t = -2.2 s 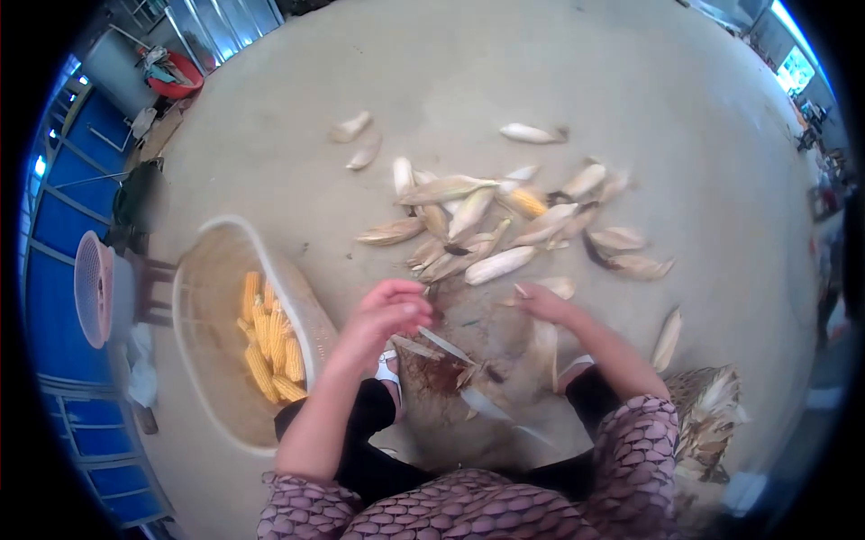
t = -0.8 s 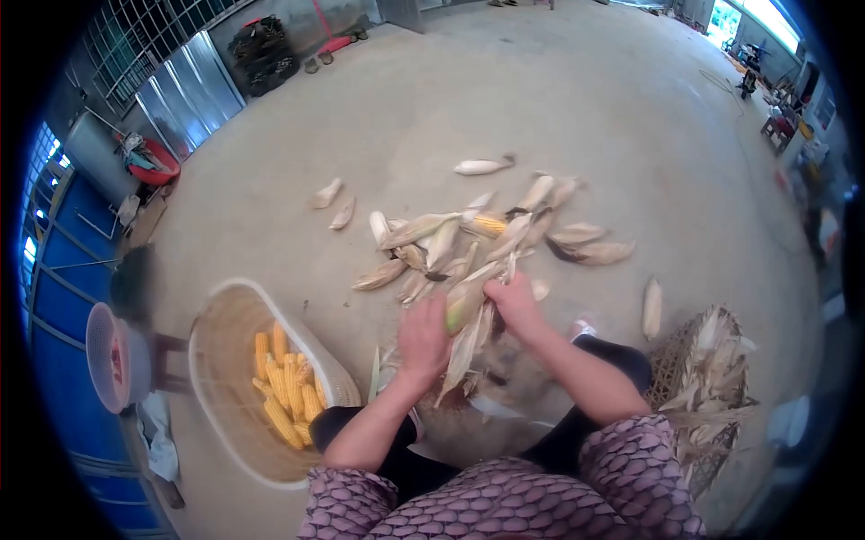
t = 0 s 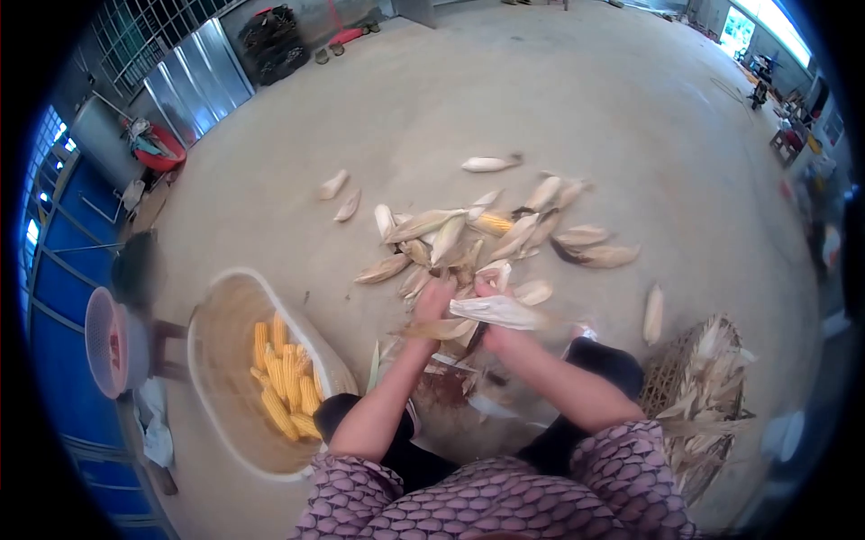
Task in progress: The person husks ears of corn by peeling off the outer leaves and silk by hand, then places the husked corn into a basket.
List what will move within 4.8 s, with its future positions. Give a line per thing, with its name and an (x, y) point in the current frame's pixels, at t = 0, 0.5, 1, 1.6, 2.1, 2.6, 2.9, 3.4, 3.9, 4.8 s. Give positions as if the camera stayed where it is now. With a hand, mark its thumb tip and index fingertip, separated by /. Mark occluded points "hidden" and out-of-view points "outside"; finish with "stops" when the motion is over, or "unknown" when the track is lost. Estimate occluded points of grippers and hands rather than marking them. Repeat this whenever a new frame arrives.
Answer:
small ear of corn: (457, 297) (400, 302) (377, 297) (417, 308) (410, 297) (428, 326) (433, 331) (442, 340) (445, 330) (326, 306)
bunch of corn husks: hidden (446, 377) (431, 347) (454, 383) (464, 372) (464, 372) (418, 322) (480, 275) (493, 273) (476, 320)
left hand: (451, 287)/(456, 288) (368, 265)/(390, 275) (337, 265)/(365, 271) (370, 276)/(397, 276) (421, 292)/(425, 288) (426, 321)/(449, 316) (415, 308)/(434, 298) (451, 351)/(453, 311) (458, 356)/(453, 308) (285, 289)/(308, 283)
right hand: (478, 281)/(478, 274) (445, 341)/(443, 338) (467, 350)/(468, 349) (433, 353)/(433, 331) (433, 332)/(445, 330) (463, 377)/(465, 364) (453, 349)/(454, 337) (470, 308)/(468, 294) (475, 296)/(475, 290) (465, 357)/(467, 357)

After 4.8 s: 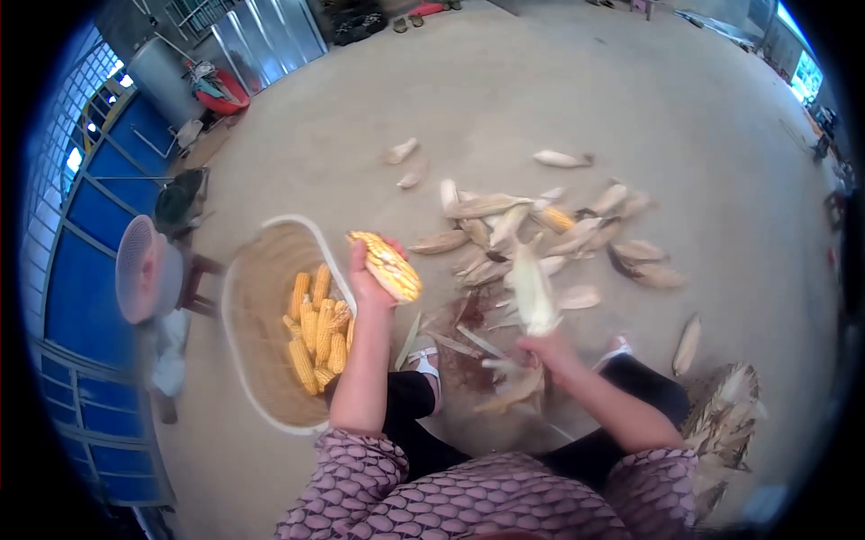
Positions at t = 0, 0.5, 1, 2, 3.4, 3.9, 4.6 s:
small ear of corn: (388, 267) (478, 300) (471, 292) (420, 274) (405, 273) (280, 318) (293, 300)
bunch of corn husks: (534, 310) (506, 273) (546, 270) (517, 287) (616, 256) (780, 388) hidden
left hand: (349, 243)/(374, 241) (468, 275)/(469, 264) (458, 270)/(458, 257) (393, 242)/(419, 220) (374, 258)/(396, 246) (241, 319)/(249, 308) (468, 296)/(475, 290)
right hand: (516, 344)/(517, 346) (488, 320)/(495, 306) (518, 297)/(513, 296) (504, 335)/(508, 335) (586, 294)/(591, 279) (763, 389)/(766, 396) (598, 314)/(598, 306)

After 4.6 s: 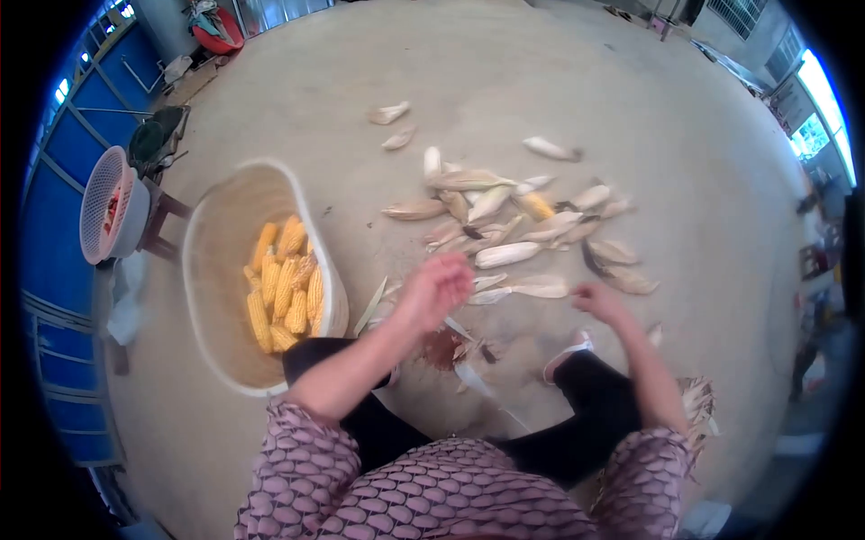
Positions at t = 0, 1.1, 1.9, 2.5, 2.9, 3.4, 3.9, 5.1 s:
large ear of corn: (507, 254) (474, 268) (511, 281) (519, 278) (487, 244) (399, 236) (457, 252) (469, 250)
bunch of corn husks: hidden hidden hidden hidden hidden (482, 323) (497, 312) (497, 330)
left hand: (453, 265)/(461, 259) (437, 251)/(444, 243) (497, 331)/(505, 275) (508, 320)/(509, 272) (492, 261)/(482, 231) (355, 193)/(383, 199) (471, 270)/(462, 239) (466, 242)/(481, 236)
right hand: (575, 305)/(575, 297) (469, 288)/(473, 273) (550, 266)/(538, 249) (549, 257)/(538, 260) (529, 255)/(518, 248) (539, 335)/(534, 355) (563, 265)/(561, 260) (537, 264)/(543, 239)

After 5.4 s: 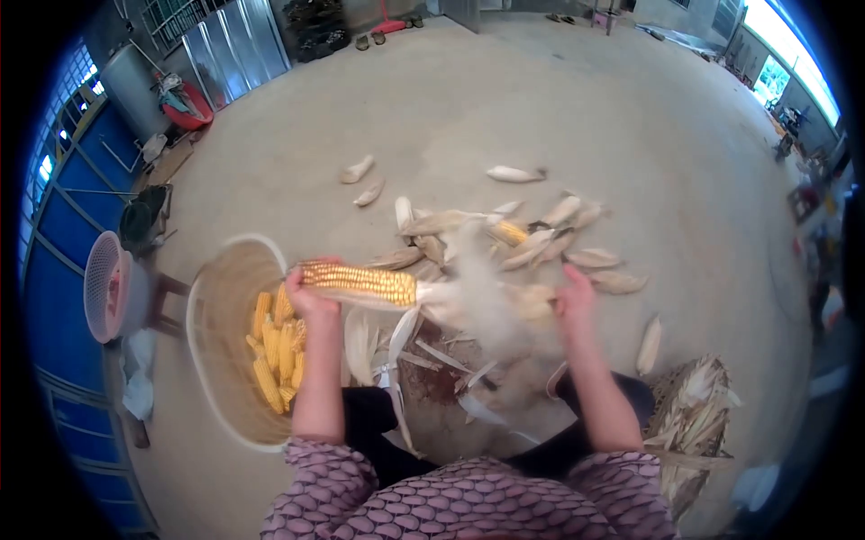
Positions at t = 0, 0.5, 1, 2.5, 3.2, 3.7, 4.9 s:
large ear of corn: (359, 283) (397, 300) (404, 302) (433, 296) (449, 310) (400, 288) (463, 326)
bunch of corn husks: (487, 300) (463, 369) (466, 401) (538, 353) (508, 302) (466, 374) (506, 327)
left hand: (302, 269)/(322, 260) (380, 291)/(372, 264) (349, 281)/(369, 252) (428, 287)/(447, 293) (451, 300)/(463, 295) (391, 270)/(403, 270) (478, 334)/(474, 296)
right hand: (563, 283)/(567, 264) (478, 311)/(483, 283) (440, 366)/(432, 338) (480, 351)/(484, 352) (505, 273)/(507, 272) (455, 376)/(455, 369) (500, 281)/(499, 283)

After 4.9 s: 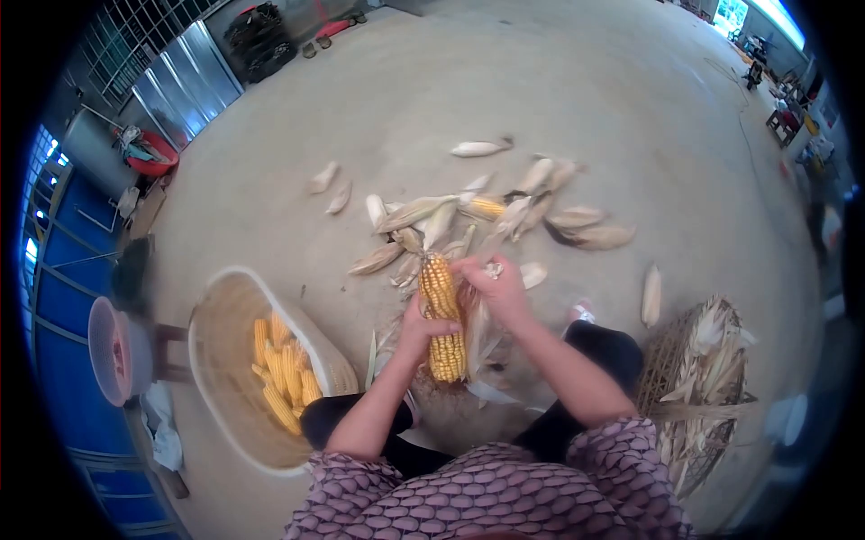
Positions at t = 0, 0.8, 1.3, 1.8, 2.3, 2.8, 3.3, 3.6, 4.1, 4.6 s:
large ear of corn: (442, 319) (360, 320) (433, 334) (456, 328) (463, 324) (395, 300) (323, 298) (390, 294) (380, 296) (395, 312)
bunch of corn husks: (484, 313) (511, 332) (483, 356) (490, 334) (495, 333) (478, 349) (489, 338) (473, 319) (441, 385) (516, 356)
left hand: (457, 325)/(449, 285) (342, 332)/(358, 282) (418, 329)/(456, 313) (447, 321)/(464, 305) (459, 313)/(456, 303) (375, 279)/(394, 277) (291, 292)/(314, 277) (390, 299)/(382, 265) (364, 312)/(377, 266) (364, 281)/(408, 285)
right hand: (468, 266)/(468, 269) (529, 269)/(523, 272) (448, 290)/(445, 297) (479, 279)/(476, 281) (484, 275)/(482, 277) (474, 297)/(479, 299) (484, 302)/(485, 302) (471, 278)/(469, 275) (419, 348)/(410, 326) (452, 359)/(454, 356)

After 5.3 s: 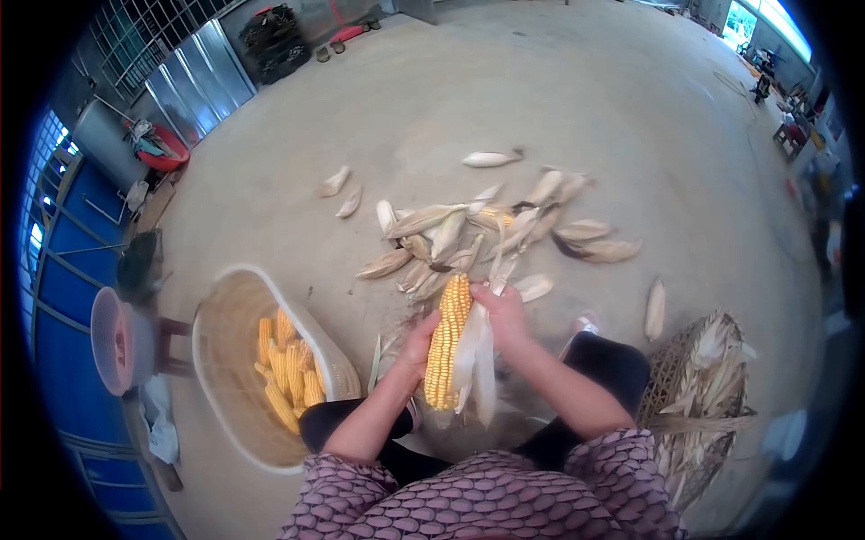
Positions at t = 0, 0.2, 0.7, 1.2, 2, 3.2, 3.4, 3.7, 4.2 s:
large ear of corn: (447, 342) (441, 334) (424, 332) (410, 336) (428, 332) (434, 341) (436, 340) (443, 340) (358, 314)
bunch of corn husks: (482, 335) (483, 340) (502, 382) (494, 347) (493, 348) (480, 348) (479, 353) (483, 354) (557, 357)
left hand: (438, 312)/(462, 311) (426, 305)/(454, 304) (407, 308)/(430, 311) (384, 330)/(430, 307) (409, 312)/(448, 311) (418, 320)/(448, 315) (423, 318)/(454, 316) (431, 323)/(453, 314) (331, 306)/(353, 292)
right hand: (475, 288)/(476, 284) (485, 285)/(486, 284) (452, 346)/(452, 326) (481, 292)/(480, 281) (481, 291)/(478, 287) (470, 297)/(473, 292) (455, 313)/(459, 303) (465, 306)/(465, 298) (569, 272)/(565, 259)

